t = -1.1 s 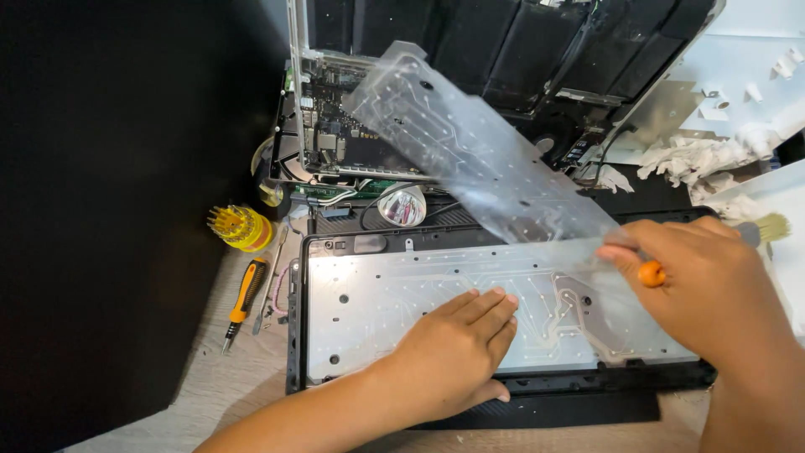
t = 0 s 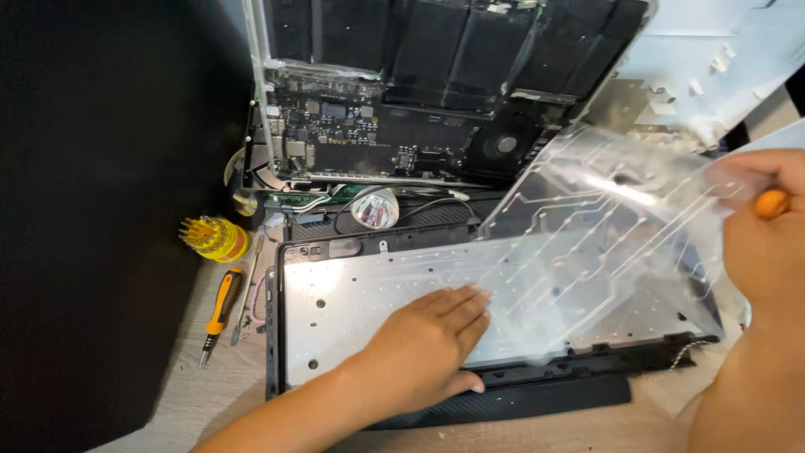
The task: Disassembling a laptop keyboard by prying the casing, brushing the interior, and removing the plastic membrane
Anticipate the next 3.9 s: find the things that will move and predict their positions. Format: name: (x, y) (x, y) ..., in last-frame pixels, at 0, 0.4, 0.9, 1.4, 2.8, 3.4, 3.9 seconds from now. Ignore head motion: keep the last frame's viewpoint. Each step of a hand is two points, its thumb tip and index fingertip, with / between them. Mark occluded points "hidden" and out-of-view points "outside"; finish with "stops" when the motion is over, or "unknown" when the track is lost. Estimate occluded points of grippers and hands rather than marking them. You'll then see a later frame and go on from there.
clear plastic keyboard membrane with circuit traces: (610, 245) (690, 198) (544, 256) (472, 230) (443, 208) (505, 242) (507, 269)
orange-handled brush: (777, 201) (735, 254) (666, 340) (651, 343) hidden (499, 307) (499, 307)
left hand: (478, 387)/(486, 316) (479, 380)/(485, 314) (522, 419)/(498, 281) (384, 274)/(405, 259) (283, 186)/(297, 164) (436, 313)/(465, 279) (460, 366)/(499, 343)
right hand: (751, 217)/(721, 167) outside (630, 285)/(622, 256) (654, 273)/(607, 262) unknown

